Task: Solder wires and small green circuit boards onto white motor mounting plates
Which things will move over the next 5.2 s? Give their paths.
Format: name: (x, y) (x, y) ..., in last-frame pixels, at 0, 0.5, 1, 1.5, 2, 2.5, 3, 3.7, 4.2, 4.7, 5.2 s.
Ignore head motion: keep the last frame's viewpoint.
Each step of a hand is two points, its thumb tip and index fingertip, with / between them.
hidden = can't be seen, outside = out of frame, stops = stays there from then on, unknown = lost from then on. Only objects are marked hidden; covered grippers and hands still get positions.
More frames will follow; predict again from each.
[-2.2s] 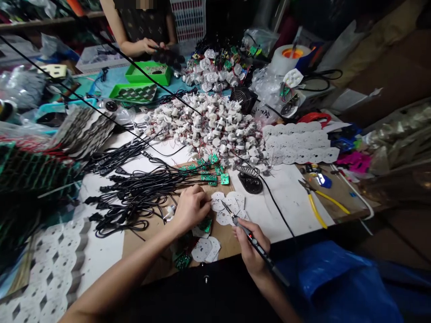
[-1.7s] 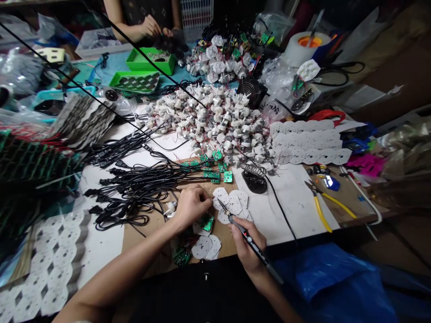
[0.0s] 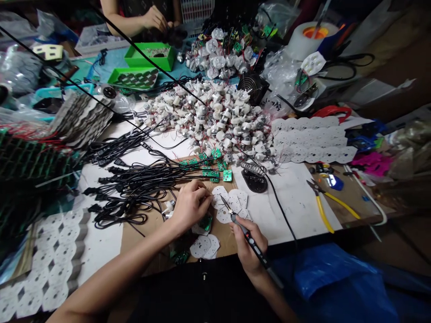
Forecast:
soldering iron: (251, 240) (249, 241) (249, 241) (248, 241) (245, 242) (259, 243) (259, 244) (262, 241) (292, 231) (283, 225) (279, 225)
green circuit board with motor and wires: (205, 223) (206, 222) (205, 223) (205, 223) (205, 223) (204, 229) (202, 230) (198, 233) stops
green circuit board with motor and wires: hidden hidden hidden hidden hidden hidden hidden hidden (203, 195) (193, 211) hidden
white mounting plate: (220, 197) (220, 197) (220, 197) (220, 197) (220, 197) (219, 199) (221, 235) (226, 232) stops
left hand: (210, 196)/(209, 199) (208, 200)/(209, 203) (210, 200)/(210, 203) (209, 200)/(210, 203) (209, 200)/(209, 203) (209, 206)/(207, 211) (208, 218)/(211, 217) (195, 184)/(201, 176) (203, 180)/(200, 184) (207, 197)/(211, 193) (215, 194)/(214, 196)
right hand: (236, 225)/(235, 218) (235, 226)/(233, 220) (235, 226)/(233, 219) (234, 226)/(231, 219) (233, 228)/(230, 222) (245, 229)/(244, 221) (244, 228)/(244, 220) (247, 225)/(247, 218) (276, 212)/(276, 205) (269, 206)/(268, 200) (266, 206)/(266, 200)

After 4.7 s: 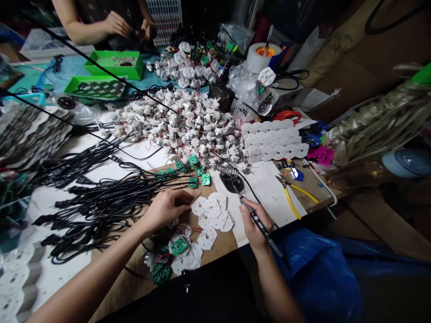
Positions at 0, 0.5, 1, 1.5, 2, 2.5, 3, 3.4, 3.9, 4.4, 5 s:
soldering iron: (258, 221) (255, 222) (254, 222) (230, 244) (227, 237) (228, 237) (233, 238) (232, 238) (229, 237) (226, 237) (230, 236)
left hand: (187, 205)/(191, 201) (195, 201)/(194, 203) (192, 202)/(195, 202) (191, 200)/(190, 203) (191, 200)/(191, 203) (191, 199)/(191, 202) (193, 197)/(196, 196) (193, 198)/(193, 200) (191, 199)/(194, 201) (192, 199)/(194, 201) (187, 198)/(188, 200)
right hand: (245, 205)/(244, 200) (242, 205)/(242, 200) (242, 206)/(242, 201) (217, 231)/(214, 224) (214, 225)/(212, 218) (215, 225)/(213, 218) (219, 224)/(219, 218) (219, 224)/(217, 218) (216, 224)/(214, 217) (214, 225)/(212, 219) (219, 226)/(218, 219)

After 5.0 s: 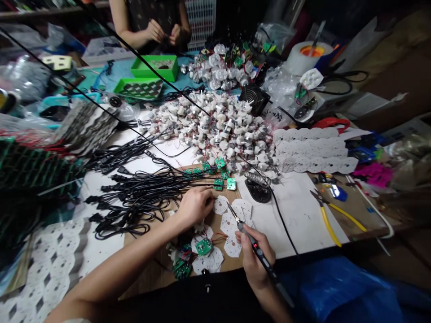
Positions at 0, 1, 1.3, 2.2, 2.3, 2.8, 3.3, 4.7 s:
soldering iron: (255, 247) (255, 246) (254, 246) (256, 246) (256, 246) (252, 244) (249, 242) (248, 240)
green circuit board with motor and wires: (199, 227) (199, 215) (199, 215) (198, 218) (198, 218) (199, 221) stops
left hand: (211, 199)/(211, 201) (189, 144)/(192, 145) (181, 144)/(180, 148) (213, 195)/(214, 195) (213, 195)/(213, 196) (212, 195)/(213, 197) (212, 195)/(212, 198) (210, 196)/(210, 199)
right hand: (244, 234)/(243, 226) (243, 234)/(241, 226) (243, 234)/(241, 226) (244, 233)/(242, 226) (244, 233)/(242, 225) (240, 230)/(238, 223) (235, 226)/(234, 219) (235, 226)/(233, 219)

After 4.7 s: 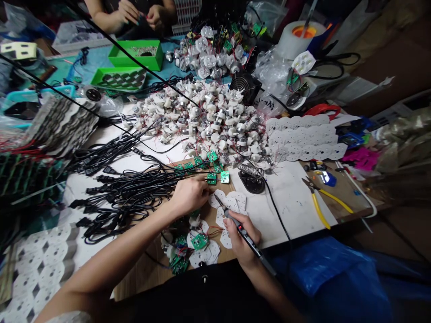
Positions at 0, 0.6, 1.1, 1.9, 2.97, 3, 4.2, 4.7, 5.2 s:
soldering iron: (243, 232) (243, 232) (244, 232) (245, 233) (241, 238) (241, 238) (250, 239) (241, 231) (243, 227)
white mounting plate: (217, 198) (217, 198) (217, 198) (217, 198) (217, 198) (217, 198) (211, 203) (214, 224) (213, 229)
left hand: (204, 191)/(205, 194) (205, 191)/(205, 194) (205, 191)/(205, 194) (204, 193)/(205, 196) (201, 199)/(200, 201) (201, 199)/(200, 201) (199, 202)/(197, 205) (203, 223)/(205, 226) (208, 227)/(204, 229)
right hand: (230, 219)/(228, 212) (229, 219)/(228, 213) (231, 219)/(229, 212) (232, 220)/(230, 214) (227, 225)/(224, 218) (227, 224)/(224, 218) (235, 224)/(234, 216) (238, 221)/(227, 213) (229, 215)/(227, 204)

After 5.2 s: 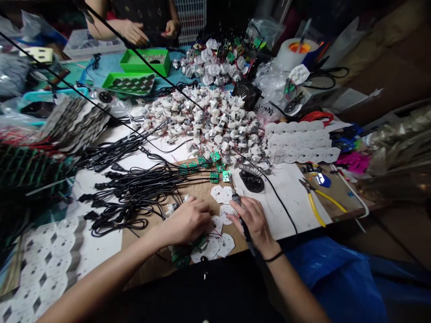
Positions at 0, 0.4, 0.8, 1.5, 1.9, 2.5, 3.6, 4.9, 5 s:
soldering iron: (243, 222) (233, 215) (240, 222) (227, 212) (228, 218) (237, 223) (280, 222) (236, 225) (236, 225)
white mounting plate: (220, 194) (217, 196) (216, 197) (208, 191) stops
left hand: (210, 222)/(206, 224) (206, 212)/(205, 216) (209, 213)/(209, 215) (200, 220)/(210, 226) (192, 191)/(190, 181) (193, 189)/(187, 176) (198, 194)/(195, 190) (197, 192)/(195, 195) (199, 192)/(196, 196)
right hand: (230, 211)/(228, 200) (224, 208)/(222, 197) (229, 214)/(226, 202) (225, 205)/(215, 195) (220, 211)/(216, 201) (229, 215)/(228, 205) (267, 204)/(265, 197) (224, 217)/(220, 209) (223, 216)/(219, 209)

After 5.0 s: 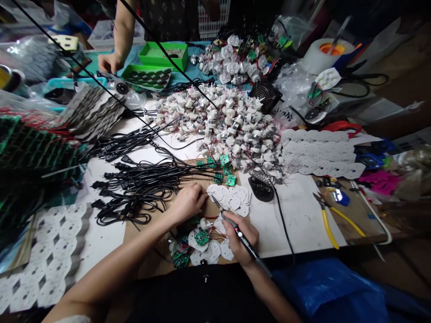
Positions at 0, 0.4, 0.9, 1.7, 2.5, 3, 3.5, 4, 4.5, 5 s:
soldering iron: (240, 234) (238, 232) (236, 232) (243, 231) (235, 228) (232, 225) (232, 225) (235, 226) (251, 230) (251, 232)
green circuit board with motor and wires: (191, 222) (191, 222) (192, 222) (192, 219) (193, 220) (193, 220) (193, 220) (193, 220) (193, 220) (191, 202)
left hand: (204, 193)/(201, 197) (203, 194)/(202, 196) (204, 193)/(203, 196) (203, 190)/(204, 188) (200, 192)/(201, 195) (199, 194)/(200, 197) (199, 194)/(200, 198) (199, 194)/(200, 197) (206, 189)/(206, 193) (205, 143)/(200, 142)
right hand: (227, 222)/(224, 214) (225, 220)/(222, 213) (225, 220)/(221, 213) (231, 220)/(228, 211) (223, 216)/(219, 209) (221, 215)/(217, 209) (220, 215)/(216, 209) (223, 216)/(219, 208) (238, 219)/(235, 210) (240, 219)/(236, 211)

